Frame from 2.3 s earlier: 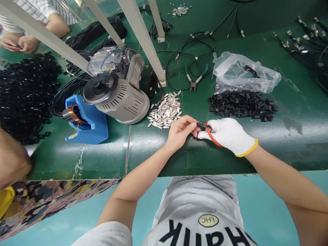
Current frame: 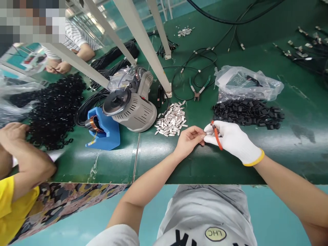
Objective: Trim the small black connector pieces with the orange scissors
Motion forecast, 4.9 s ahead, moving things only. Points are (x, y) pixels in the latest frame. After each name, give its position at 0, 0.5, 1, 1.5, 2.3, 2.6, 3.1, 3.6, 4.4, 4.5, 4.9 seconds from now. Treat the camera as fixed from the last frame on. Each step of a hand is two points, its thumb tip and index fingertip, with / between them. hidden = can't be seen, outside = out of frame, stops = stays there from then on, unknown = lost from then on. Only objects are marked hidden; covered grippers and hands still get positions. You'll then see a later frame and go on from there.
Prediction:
orange-handled scissors: (216, 133) (220, 129) (218, 132) (215, 138) (209, 141) (214, 142) (237, 125) (231, 126) (220, 129) (217, 130) (215, 131)
small black connector piece: hidden hidden hidden hidden hidden (227, 105) (220, 128) (214, 126) (202, 122) (202, 123) (205, 125)
left hand: (208, 137)/(204, 136) (170, 99)/(172, 100) (169, 102)/(168, 102) (186, 96)/(186, 96) (179, 98)/(179, 98) (225, 108)/(228, 107) (224, 136)/(221, 126) (216, 131)/(215, 123) (203, 125)/(206, 120) (201, 124)/(206, 119) (203, 125)/(201, 122)
right hand: (205, 139)/(208, 134) (211, 135)/(211, 130) (210, 137)/(211, 132) (209, 140)/(213, 139) (207, 145)/(211, 143) (210, 146)/(213, 144) (221, 127)/(218, 121) (216, 131)/(215, 124) (211, 135)/(213, 129) (210, 136)/(216, 132) (209, 136)/(220, 133)

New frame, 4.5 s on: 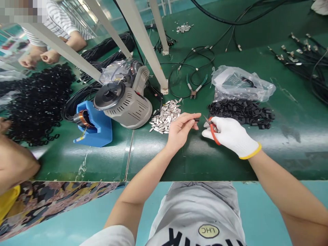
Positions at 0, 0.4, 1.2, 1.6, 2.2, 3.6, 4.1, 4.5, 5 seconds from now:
small black connector piece: (197, 120) (200, 123) (201, 125) (203, 128) (204, 129) (201, 124) (200, 125) (202, 127) (202, 128)
left hand: (197, 121)/(202, 116) (199, 122)/(197, 119) (200, 122)/(196, 121) (201, 123)/(197, 122) (202, 124)/(199, 123) (200, 122)/(196, 121) (198, 122)/(199, 126) stops
right hand: (206, 134)/(211, 130) (204, 134)/(214, 131) (201, 134)/(213, 132) (202, 135)/(214, 130) (203, 137)/(214, 129) (202, 136)/(215, 131) (202, 135)/(213, 130) (200, 136)/(213, 135) (201, 136)/(214, 136)

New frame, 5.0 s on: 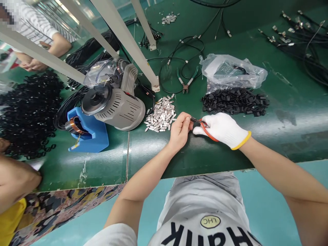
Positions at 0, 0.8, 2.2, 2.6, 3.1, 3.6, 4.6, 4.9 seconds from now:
orange-handled scissors: (203, 126) (204, 128) (228, 128) (230, 130) (212, 125) (211, 122) (207, 125) (207, 126)
small black connector piece: (194, 122) (196, 122) (214, 118) (216, 124) (201, 123) (194, 120) (194, 126) (195, 127)
left hand: (190, 118)/(192, 123) (192, 117)/(193, 122) (214, 114)/(212, 120) (217, 121)/(213, 121) (199, 124)/(197, 124) (194, 119)/(192, 123) (193, 122)/(192, 127) (193, 123)/(191, 128)
right hand: (195, 130)/(209, 129) (194, 130)/(209, 132) (214, 127)/(220, 133) (215, 135)/(219, 131) (201, 128)/(202, 122) (202, 126)/(207, 119) (206, 127)/(216, 123) (207, 128)/(217, 123)

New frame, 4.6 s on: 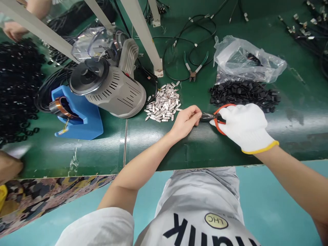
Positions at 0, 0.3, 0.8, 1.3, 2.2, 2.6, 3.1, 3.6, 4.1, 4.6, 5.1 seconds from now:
right hand: (215, 120)/(225, 117) (216, 121)/(226, 117) (215, 122)/(224, 117) (216, 122)/(225, 117) (216, 122)/(227, 118) (216, 122)/(228, 119) (217, 120)/(230, 121) (220, 119)/(232, 122) (216, 120)/(229, 119) (216, 125)/(231, 121) (216, 126)/(230, 122)

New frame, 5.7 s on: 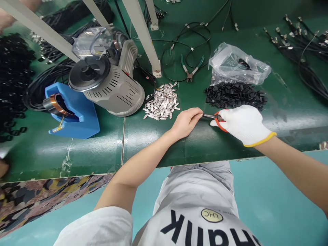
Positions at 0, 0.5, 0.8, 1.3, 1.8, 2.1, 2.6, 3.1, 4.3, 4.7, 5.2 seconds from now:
orange-handled scissors: (216, 119) (218, 119) (217, 120) (221, 130) (231, 116) (228, 110) (215, 121) (214, 121) (239, 115) (244, 105) (267, 100)
small black connector piece: (205, 115) (207, 116) (206, 117) (207, 120) (206, 112) (203, 114) (204, 120) (204, 120) (202, 114) (198, 107) hidden
left hand: (202, 115)/(203, 118) (202, 116)/(205, 117) (202, 116)/(205, 118) (201, 118)/(202, 121) (203, 116)/(204, 119) (202, 113)/(201, 119) (203, 116)/(201, 121) (203, 117)/(201, 121) (201, 111)/(198, 116) (195, 105)/(194, 110) (215, 83)/(218, 84)
right hand: (215, 121)/(226, 119) (217, 122)/(226, 117) (216, 123)/(228, 121) (211, 136)/(220, 141) (219, 116)/(226, 124) (224, 116)/(236, 110) (215, 125)/(226, 120) (216, 122)/(227, 122) (223, 118)/(231, 118) (234, 110)/(243, 107) (258, 95)/(257, 94)

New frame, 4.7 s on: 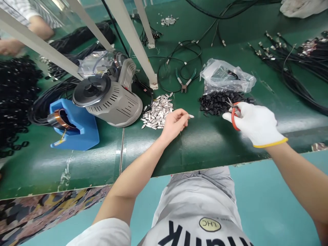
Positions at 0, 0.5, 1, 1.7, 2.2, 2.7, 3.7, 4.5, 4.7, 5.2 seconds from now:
orange-handled scissors: (234, 112) (254, 107) (249, 108) (246, 108) hidden hidden (209, 127) (207, 127) stops
left hand: (188, 114)/(188, 119) (205, 95)/(208, 95) (227, 82)/(227, 82) (230, 81)/(235, 80) (196, 91)/(199, 93) (196, 112)/(196, 111) (198, 122)/(195, 121) stops
right hand: (225, 117)/(234, 114) (245, 103)/(245, 102) (241, 105)/(240, 103) (238, 106)/(237, 104) unknown

